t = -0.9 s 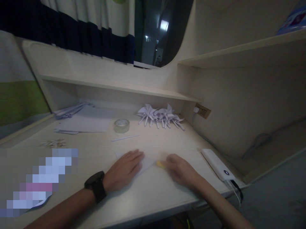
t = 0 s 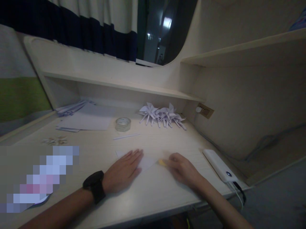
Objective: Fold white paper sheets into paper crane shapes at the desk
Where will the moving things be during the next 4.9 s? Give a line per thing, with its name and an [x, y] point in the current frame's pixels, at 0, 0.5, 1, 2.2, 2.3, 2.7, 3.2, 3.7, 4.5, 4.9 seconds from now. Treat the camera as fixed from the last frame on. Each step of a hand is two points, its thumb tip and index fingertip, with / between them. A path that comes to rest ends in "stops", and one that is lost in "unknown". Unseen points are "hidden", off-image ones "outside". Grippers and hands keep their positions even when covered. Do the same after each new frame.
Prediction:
white paper folded into a triangle: [143, 164] [142, 164] [142, 164] [135, 177] [136, 177] [137, 168] [152, 161] [152, 158] [139, 164] [136, 170]
yellow utility knife: [164, 163] [164, 164] [164, 164] [180, 154] [181, 152] [179, 156] [170, 154] [168, 148] [164, 153] [172, 157]
left hand: [141, 170]/[144, 155] [140, 170]/[144, 155] [141, 170]/[144, 155] [142, 169]/[140, 157] [141, 169]/[137, 159] [144, 149]/[140, 159] [147, 146]/[149, 154] [139, 141]/[140, 148] [136, 158]/[147, 150] [138, 159]/[144, 159]
right hand: [170, 167]/[164, 164] [170, 167]/[163, 164] [170, 168]/[164, 164] [186, 161]/[179, 150] [185, 159]/[180, 148] [180, 154]/[175, 150] [164, 156]/[168, 150] [160, 149]/[165, 143] [166, 159]/[162, 152] [176, 163]/[172, 157]

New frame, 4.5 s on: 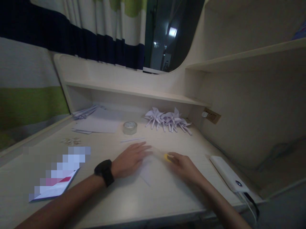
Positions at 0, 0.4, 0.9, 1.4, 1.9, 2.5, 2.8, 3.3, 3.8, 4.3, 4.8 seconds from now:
white paper folded into a triangle: [145, 167] [142, 173] [145, 170] [148, 167] [149, 168] [149, 169] [149, 169] [149, 169] [148, 169] [148, 169] hidden
yellow utility knife: [169, 158] [178, 162] [170, 172] [168, 169] [166, 170] [165, 172] [165, 173] [164, 173] [163, 173] [161, 171] [161, 170]
left hand: [141, 160]/[152, 154] [143, 162]/[149, 163] [143, 159]/[145, 159] [145, 159]/[147, 157] [146, 169]/[154, 162] stops
right hand: [171, 164]/[167, 156] [181, 168]/[177, 162] [171, 178]/[168, 176] [170, 174]/[165, 171] [169, 175]/[164, 173] [170, 180]/[164, 175] [171, 180]/[165, 177] [170, 179]/[165, 176] [167, 178]/[165, 178] [167, 176]/[166, 179] [167, 175]/[164, 173]

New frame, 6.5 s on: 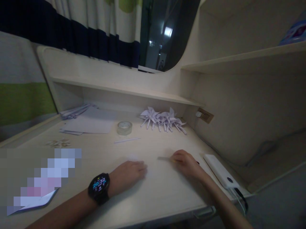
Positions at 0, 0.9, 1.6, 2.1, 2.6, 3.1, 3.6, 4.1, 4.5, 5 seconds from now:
white paper folded into a triangle: [135, 160] [138, 167] [138, 156] [134, 168] [134, 172] [135, 180] [137, 170] [136, 157] [135, 162] [136, 155]
left hand: [146, 176]/[147, 175] [143, 169]/[145, 168] [139, 151]/[141, 150] [138, 159]/[138, 160] [138, 160]/[135, 166] [140, 162]/[137, 166] [139, 153]/[138, 159] [135, 144]/[134, 147] [136, 155]/[136, 151] [142, 167]/[144, 169]
right hand: [174, 164]/[170, 162] [154, 167]/[152, 167] [151, 141]/[152, 141] [150, 144]/[151, 148] [149, 144]/[150, 150] [148, 147]/[149, 152] [143, 151]/[146, 157] [145, 149]/[148, 156] [149, 151]/[149, 149] [174, 162]/[172, 158]

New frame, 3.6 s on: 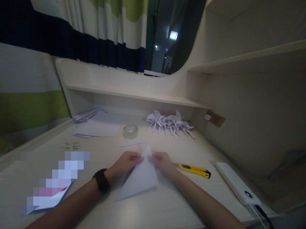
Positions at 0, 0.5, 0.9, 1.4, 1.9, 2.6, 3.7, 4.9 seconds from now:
white paper folded into a triangle: [142, 176] [141, 163] [140, 168] [141, 160] [141, 161] [143, 162] stops
yellow utility knife: [190, 169] [190, 169] [190, 169] [183, 168] [178, 162] [174, 162] stops
left hand: [145, 158]/[143, 165] [140, 149]/[139, 152] [142, 160]/[141, 156] [147, 174]/[150, 175] [141, 179]/[151, 177] [139, 180]/[148, 178] stops
right hand: [149, 157]/[152, 163] [150, 154]/[154, 162] [155, 157]/[155, 155] [181, 169]/[179, 165] [180, 164]/[178, 163] [166, 175]/[157, 168] stops

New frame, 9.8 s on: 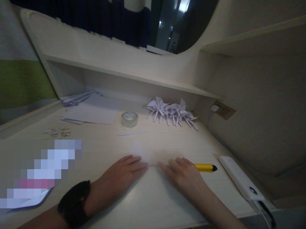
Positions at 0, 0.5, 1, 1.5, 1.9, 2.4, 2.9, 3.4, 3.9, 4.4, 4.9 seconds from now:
white paper folded into a triangle: [141, 155] [139, 153] [144, 189] [144, 188] stops
left hand: [138, 175]/[150, 169] [142, 176]/[148, 166] [143, 182]/[152, 169] [143, 182]/[152, 169] [143, 181]/[152, 168] stops

